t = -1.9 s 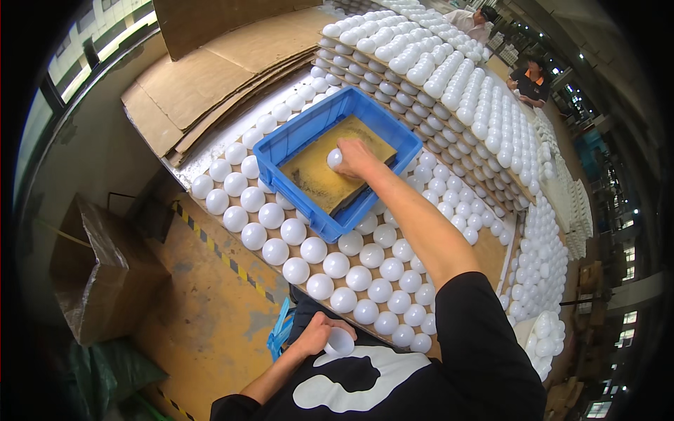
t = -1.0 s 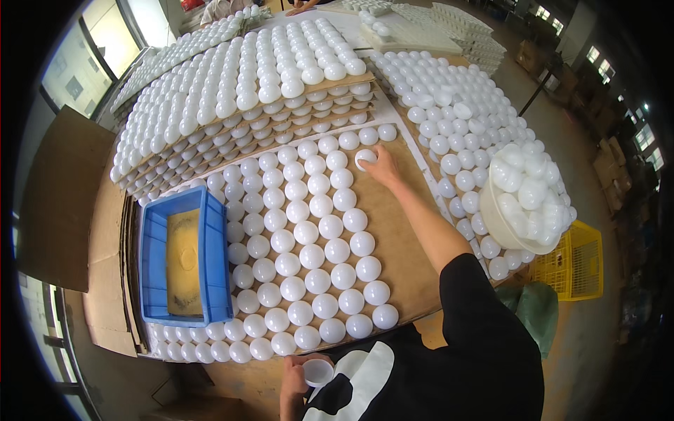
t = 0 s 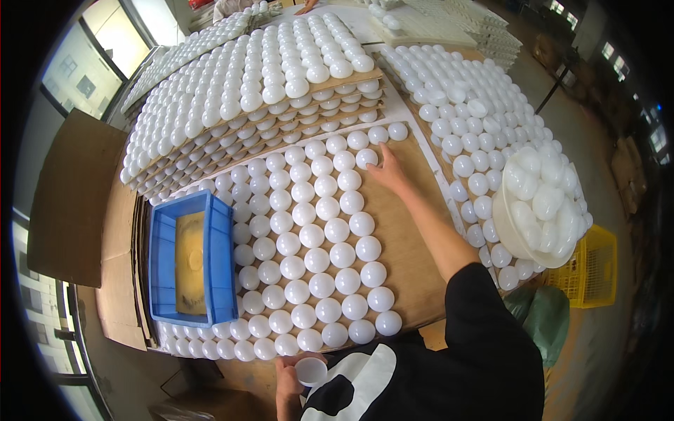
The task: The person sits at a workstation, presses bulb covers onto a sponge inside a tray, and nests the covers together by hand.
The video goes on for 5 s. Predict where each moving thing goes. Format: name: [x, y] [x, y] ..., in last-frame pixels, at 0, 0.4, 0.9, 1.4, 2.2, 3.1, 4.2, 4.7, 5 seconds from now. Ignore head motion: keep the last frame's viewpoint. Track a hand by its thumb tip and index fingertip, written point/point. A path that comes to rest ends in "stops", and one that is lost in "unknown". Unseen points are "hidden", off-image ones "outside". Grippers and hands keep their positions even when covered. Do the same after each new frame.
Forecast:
white bulb cover: [311, 372] [267, 327] [209, 320] [196, 260] [194, 234] [378, 152] stops
stack of nested white bulb covers: hidden hidden hidden hidden hidden hidden [573, 221] [559, 209] [559, 209]
left hand: [295, 365]/[316, 365] [254, 333]/[266, 309] [255, 359]/[246, 334] [299, 385]/[302, 368] [288, 375]/[302, 365] [321, 376]/[314, 370] [320, 345]/[333, 338] stops
right hand: [364, 167]/[370, 145] [286, 338]/[271, 308] [214, 332]/[197, 298] [202, 262]/[191, 252] [196, 244]/[197, 213] [376, 162]/[377, 143] [569, 222]/[590, 214] [551, 216]/[573, 206] [551, 216]/[572, 205]

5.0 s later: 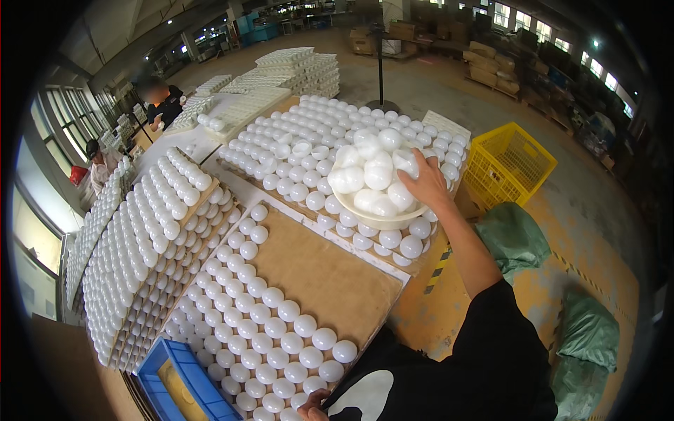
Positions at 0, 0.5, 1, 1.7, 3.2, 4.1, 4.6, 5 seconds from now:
stack of nested white bulb covers: [406, 163] [412, 163] [426, 146] [337, 406] outside outside [323, 420] [336, 419]
white bulb cover: hidden hidden hidden hidden [190, 394] [230, 263] [263, 224] [272, 220]
left hand: [310, 401]/[320, 388] [306, 401]/[320, 387] [308, 411]/[324, 394] outside/[310, 390] outside/[310, 420] outside/[317, 415] outside/[314, 409] outside/[322, 409]
right hand: [402, 174]/[416, 150] [406, 173]/[417, 161] [424, 154]/[434, 149] [302, 388]/[311, 398] [194, 391]/[184, 391] [226, 285]/[223, 265] [253, 232]/[258, 218] [190, 388]/[208, 386]

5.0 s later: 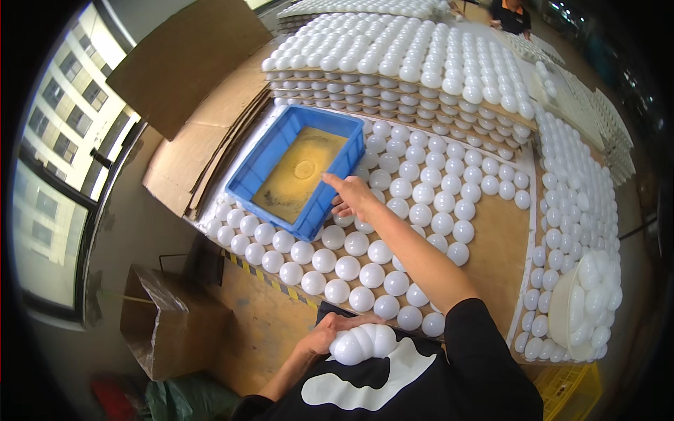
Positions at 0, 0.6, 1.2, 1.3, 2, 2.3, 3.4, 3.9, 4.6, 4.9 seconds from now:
blue plastic tray with sponge: [298, 171] [309, 167] [383, 191] [388, 193] stops
stack of nested white bulb covers: [362, 343] [344, 360] [362, 353] [363, 352] [355, 338] [347, 336] [347, 339] [359, 337] [365, 335] [350, 334]
white bulb cover: hidden hidden hidden hidden [403, 336] [422, 207] [383, 191] [492, 203] stops
left hand: [347, 338]/[367, 325] [311, 345]/[361, 337] [338, 342]/[378, 335] [336, 333]/[377, 334] [324, 315]/[374, 324] [316, 316]/[367, 326] [314, 316]/[365, 321] [332, 308]/[371, 320] [348, 318]/[382, 318] [321, 321]/[365, 319]
right hand: [329, 175]/[335, 192] [335, 169]/[339, 174] [425, 201]/[427, 208] [430, 207]/[432, 217] [401, 342]/[397, 314] [411, 220]/[415, 191] [388, 197]/[389, 185] [488, 206]/[498, 191] [388, 337]/[384, 297] [371, 337]/[370, 300]

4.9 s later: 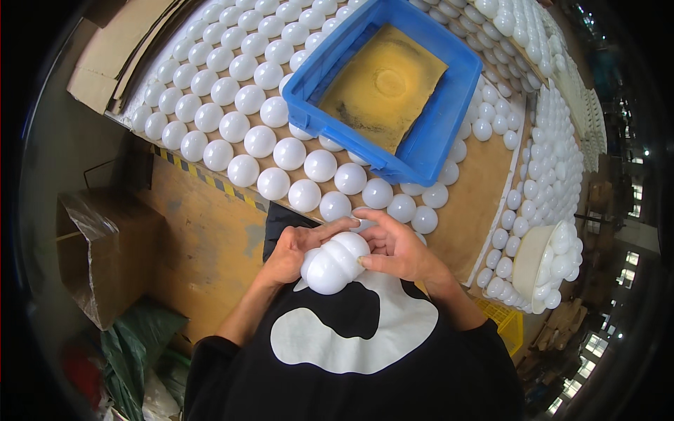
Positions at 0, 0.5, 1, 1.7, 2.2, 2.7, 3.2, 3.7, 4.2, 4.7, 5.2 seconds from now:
stack of nested white bulb covers: [335, 262] [326, 257] [332, 262] [335, 263] [340, 260] [343, 260] [348, 257] [324, 257] [322, 264] [327, 262] [333, 263]
white bulb cover: hidden [365, 247] [421, 81] [384, 81] [514, 143] [494, 139] stops
white bulb cover: hidden hidden hidden hidden hidden hidden hidden [367, 256] [404, 75] [384, 83] [489, 88]
left hand: [306, 251]/[350, 240] [279, 239]/[346, 236] [290, 233]/[350, 240] [293, 240]/[350, 246] [306, 223]/[348, 243] [307, 226]/[350, 240] [339, 236]/[358, 238] [297, 226]/[348, 241] [303, 241]/[343, 254] [309, 242]/[345, 255] [308, 233]/[345, 256]
right hand: [362, 265]/[355, 213] [358, 261]/[359, 227] [410, 97]/[423, 65] [388, 89]/[396, 79] [509, 143]/[518, 137] [492, 143]/[507, 138] [375, 261]/[377, 211] [367, 274]/[359, 226] [406, 90]/[410, 59] [389, 93]/[393, 80] [486, 95]/[489, 83]

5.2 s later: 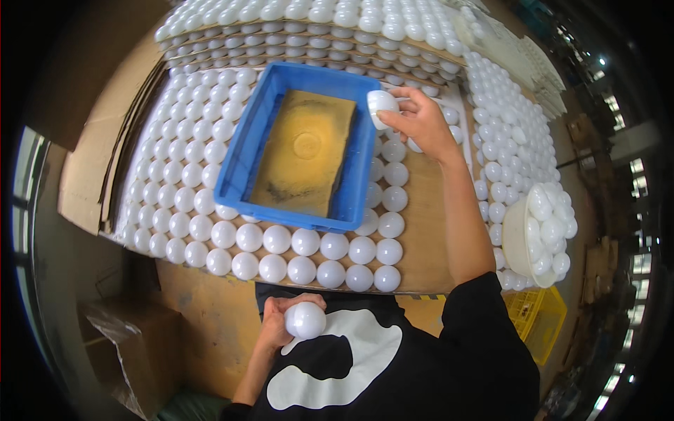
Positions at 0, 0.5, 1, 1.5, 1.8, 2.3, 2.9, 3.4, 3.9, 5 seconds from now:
stack of nested white bulb covers: [304, 320] [315, 312] [311, 300] [301, 298] [295, 301] hidden hidden hidden hidden hidden
white bulb cover: [382, 108] [455, 153] stops
white bulb cover: hidden hidden hidden hidden hidden [307, 138] [297, 149] [389, 114] [410, 161] hidden
white bulb cover: hidden hidden hidden hidden hidden [296, 309] [294, 307] [293, 310] [295, 306] [312, 152]
left hand: [269, 302]/[318, 310] [282, 292]/[324, 304] [294, 279]/[321, 290] [293, 293]/[299, 283] [280, 288]/[286, 291] [276, 297]/[277, 298] [274, 292]/[278, 294] [272, 297]/[271, 294] [284, 291]/[277, 280] [273, 304]/[284, 304]
right hand: [379, 118]/[385, 101] [450, 159]/[462, 148] [408, 211]/[412, 185] [312, 318]/[291, 289] [304, 321]/[279, 292] [307, 152]/[302, 124] [305, 155]/[300, 142] [387, 126]/[386, 106] [409, 170]/[417, 149] [317, 176]/[311, 139]

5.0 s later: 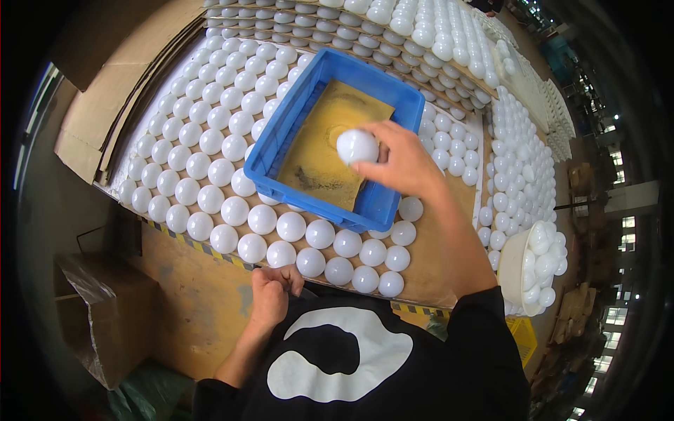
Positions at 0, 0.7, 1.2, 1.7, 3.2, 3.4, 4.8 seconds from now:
white bulb cover: [357, 147] [337, 141] [432, 145] [449, 187] stops
stack of nested white bulb covers: hidden hidden hidden hidden [452, 261] [353, 278] [286, 296]
left hand: [284, 291]/[294, 294] [276, 298]/[287, 302] [283, 303]/[291, 307] [304, 296]/[311, 301] [319, 282]/[335, 280] [319, 278]/[327, 260] [265, 287]/[305, 289]
right hand: [361, 172]/[361, 134] [344, 148]/[344, 135] [435, 154]/[435, 132] [445, 194]/[456, 181] [455, 274]/[459, 234] [353, 296]/[342, 258] [347, 150]/[340, 124]

